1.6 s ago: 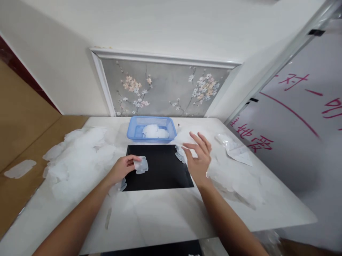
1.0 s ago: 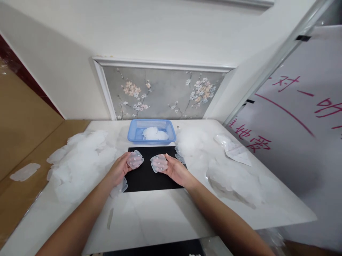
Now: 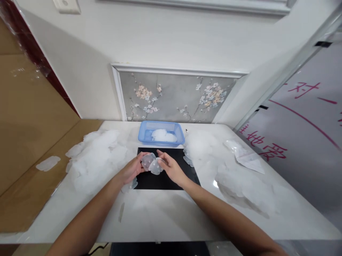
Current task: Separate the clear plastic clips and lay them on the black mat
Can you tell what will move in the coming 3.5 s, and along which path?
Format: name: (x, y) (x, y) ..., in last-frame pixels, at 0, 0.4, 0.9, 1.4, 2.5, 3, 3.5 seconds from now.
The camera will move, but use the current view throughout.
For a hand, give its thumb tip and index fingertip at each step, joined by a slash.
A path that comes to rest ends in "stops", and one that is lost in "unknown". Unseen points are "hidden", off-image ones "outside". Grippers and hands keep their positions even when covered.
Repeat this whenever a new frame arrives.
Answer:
clear plastic clip: (148, 161) (157, 131) hidden hidden hidden hidden hidden
clear plastic clip: (157, 166) (158, 133) hidden hidden hidden hidden hidden
clear plastic clip: hidden hidden hidden hidden (146, 165) (150, 182) (150, 182)
left hand: (144, 151)/(151, 155) (132, 156)/(134, 153) (130, 158)/(127, 148) (126, 152)/(129, 150) (151, 147)/(151, 147) (155, 153)/(157, 152) (150, 150)/(156, 153)
right hand: (157, 159)/(160, 162) (159, 127)/(161, 122) (129, 186)/(125, 178) (131, 180)/(134, 179) (176, 158)/(175, 158) (177, 157)/(176, 157) (177, 158)/(176, 155)

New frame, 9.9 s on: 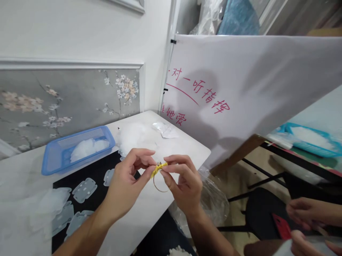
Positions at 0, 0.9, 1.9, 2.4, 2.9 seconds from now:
right hand: (164, 170)/(163, 171) (161, 170)/(163, 175) (160, 170)/(162, 172) (158, 171)/(158, 173) (169, 184)/(166, 189)

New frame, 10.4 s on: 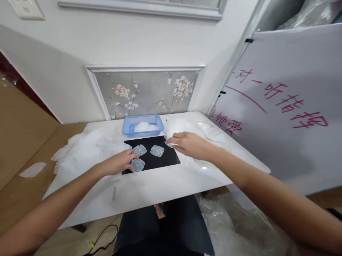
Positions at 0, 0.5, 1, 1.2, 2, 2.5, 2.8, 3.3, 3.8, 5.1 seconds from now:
clear plastic clip: (157, 151) (152, 145) (150, 143) (151, 144) (153, 143) (151, 154) (150, 156) (155, 151) (156, 148) hidden
clear plastic clip: (137, 165) (142, 155) (139, 154) (138, 154) (140, 152) (140, 152) (141, 151) (142, 143) (144, 145) hidden
clear plastic clip: hidden hidden hidden hidden hidden (126, 151) (127, 147) (136, 151) (135, 150) (138, 151)
left hand: (136, 167)/(140, 161) (144, 146)/(141, 149) (126, 140)/(137, 140) (125, 140)/(137, 139) (124, 140)/(139, 138) (124, 147)/(125, 143) (127, 143)/(124, 144) (135, 142)/(137, 142) (140, 147)/(139, 144) (128, 139)/(140, 143)
right hand: (173, 144)/(173, 141) (151, 146)/(153, 145) (160, 133)/(151, 139) (160, 134)/(151, 140) (155, 138)/(154, 143) (144, 148)/(146, 146) (143, 151)/(145, 148) (152, 148)/(150, 147) (150, 141)/(149, 136) (188, 116)/(196, 114)

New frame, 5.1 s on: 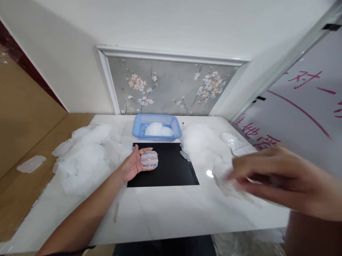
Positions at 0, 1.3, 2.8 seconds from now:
clear plastic clip: hidden (152, 164) (178, 164)
clear plastic clip: (149, 160) (141, 150) hidden
clear plastic clip: hidden (134, 169) (149, 159)
left hand: (138, 143)/(152, 149) (135, 146)/(134, 136) (137, 142)/(152, 149)
right hand: (262, 146)/(279, 145) (145, 150)/(149, 151) (176, 144)/(176, 155)

